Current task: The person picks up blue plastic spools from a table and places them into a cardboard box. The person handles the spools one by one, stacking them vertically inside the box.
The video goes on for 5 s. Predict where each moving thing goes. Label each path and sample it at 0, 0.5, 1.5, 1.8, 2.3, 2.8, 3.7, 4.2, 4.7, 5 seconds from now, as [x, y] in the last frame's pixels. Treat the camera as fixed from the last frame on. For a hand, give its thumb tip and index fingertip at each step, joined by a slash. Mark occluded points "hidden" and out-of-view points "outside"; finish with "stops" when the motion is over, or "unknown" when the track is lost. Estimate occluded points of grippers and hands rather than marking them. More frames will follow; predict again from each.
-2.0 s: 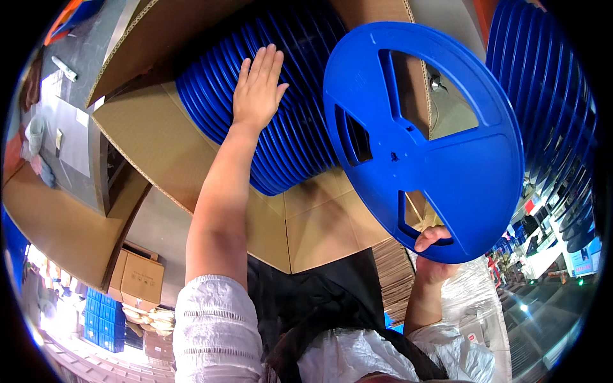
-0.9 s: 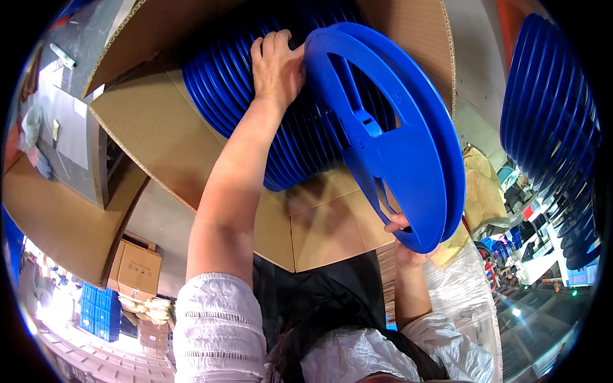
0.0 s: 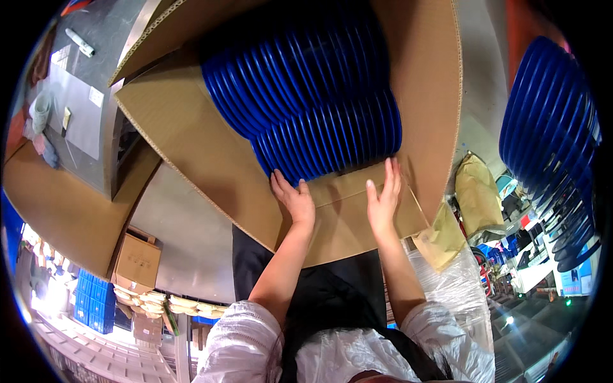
left hand: [299, 180]/[273, 170] [326, 170]/[298, 161] [262, 230]/[249, 210] [266, 224]/[254, 205] stops
right hand: [369, 181]/[387, 159] [378, 133]/[390, 114] [383, 127]/[399, 110] [383, 122]/[392, 115] [383, 125]/[377, 118] [373, 128]/[373, 123] [352, 136]/[354, 134] [343, 139]/[342, 137] [330, 142]/[329, 141] [322, 145]/[318, 143]

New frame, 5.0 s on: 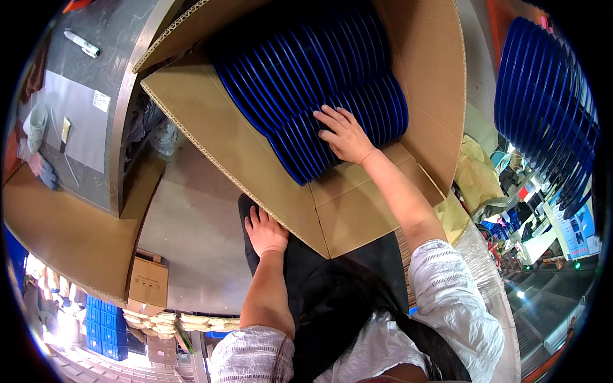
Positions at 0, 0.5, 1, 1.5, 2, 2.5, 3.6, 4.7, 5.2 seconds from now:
blue plastic spool: hidden hidden hidden hidden hidden hidden hidden [336, 62] [410, 88]
right hand: [331, 138]/[327, 136] [322, 144]/[320, 141] [310, 152]/[312, 145] [313, 148]/[310, 145] [303, 154]/[303, 147] [305, 170]/[292, 165] [308, 188]/[307, 169] [339, 68]/[341, 61] [473, 181]/[477, 160]

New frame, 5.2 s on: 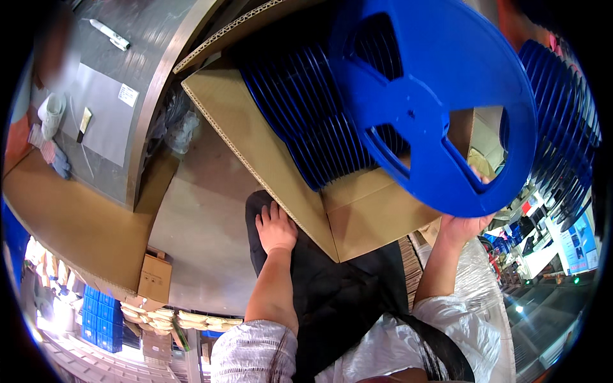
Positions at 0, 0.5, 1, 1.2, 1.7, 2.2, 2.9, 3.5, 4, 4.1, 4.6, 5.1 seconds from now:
blue plastic spool: [426, 107] [345, 176] [308, 191] [310, 200] [305, 194] [300, 157] hidden hidden hidden hidden hidden hidden
blue plastic spool: hidden hidden [280, 108] [280, 108] [286, 106] [154, 266] [437, 191] [436, 165] [421, 143] [424, 144] [401, 133] hidden
left hand: [289, 219]/[281, 204] [287, 218]/[280, 203] [297, 209]/[295, 191] [266, 108]/[251, 102] [252, 87]/[243, 77] unknown
right hand: [478, 195]/[483, 176] [389, 239]/[389, 226] [335, 234]/[332, 225] [334, 234]/[331, 225] [340, 235]/[336, 226] [301, 222]/[304, 184] [454, 245]/[428, 224] [482, 236]/[454, 213] [471, 224]/[428, 210] [473, 231]/[431, 212] [428, 203]/[406, 175] [385, 177]/[387, 157]

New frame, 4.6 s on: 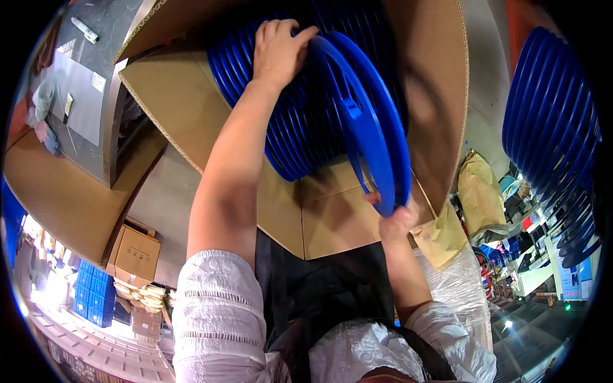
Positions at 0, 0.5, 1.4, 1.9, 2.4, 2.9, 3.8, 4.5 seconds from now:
left hand: [299, 43]/[315, 29] [281, 167]/[275, 143] [247, 187]/[239, 161] [247, 184]/[246, 158] [257, 183]/[260, 158] [258, 184]/[262, 159] [258, 184]/[262, 160] [252, 185]/[257, 160]
right hand: [401, 205]/[382, 171] [360, 170]/[365, 148] [309, 64]/[317, 56] [314, 67]/[326, 57] [348, 112]/[340, 93] [283, 77]/[284, 53] [319, 105]/[322, 82] [292, 76]/[293, 42]

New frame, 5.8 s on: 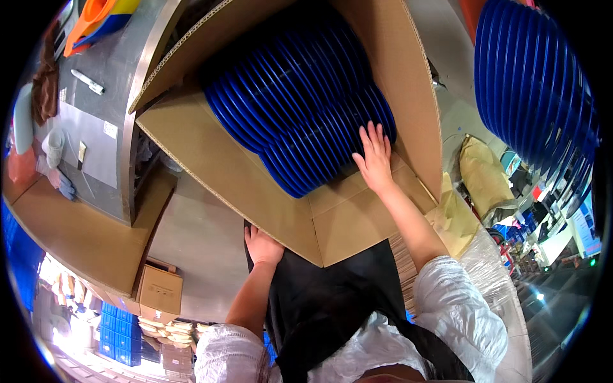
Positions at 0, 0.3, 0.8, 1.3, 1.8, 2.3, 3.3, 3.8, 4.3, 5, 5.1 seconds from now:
right hand: [355, 150]/[362, 123] [310, 70]/[310, 41] [334, 187]/[328, 166] [319, 169]/[322, 143] [315, 167]/[322, 145] [333, 189]/[333, 175] [358, 147]/[353, 131] [365, 137]/[361, 122] [365, 136]/[365, 121] [364, 124]/[367, 114] [369, 130]/[372, 121]

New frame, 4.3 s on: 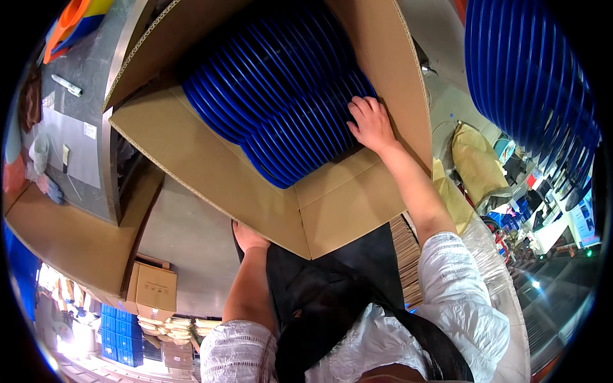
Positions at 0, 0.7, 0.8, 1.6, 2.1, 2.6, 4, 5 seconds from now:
blue plastic spool: hidden hidden hidden hidden hidden hidden [314, 44] [419, 109]
left hand: [267, 216]/[258, 209] [268, 216]/[258, 206] [268, 215]/[257, 207] [267, 217]/[257, 206] [265, 216]/[257, 208] [268, 215]/[259, 205] [265, 213]/[256, 205] [273, 184]/[280, 161]
right hand: [350, 124]/[349, 107] [349, 110]/[351, 100] [354, 116]/[357, 107] [338, 100]/[333, 78] [314, 48]/[303, 30] [311, 54]/[309, 40] [323, 56]/[321, 46] [455, 202]/[454, 181]

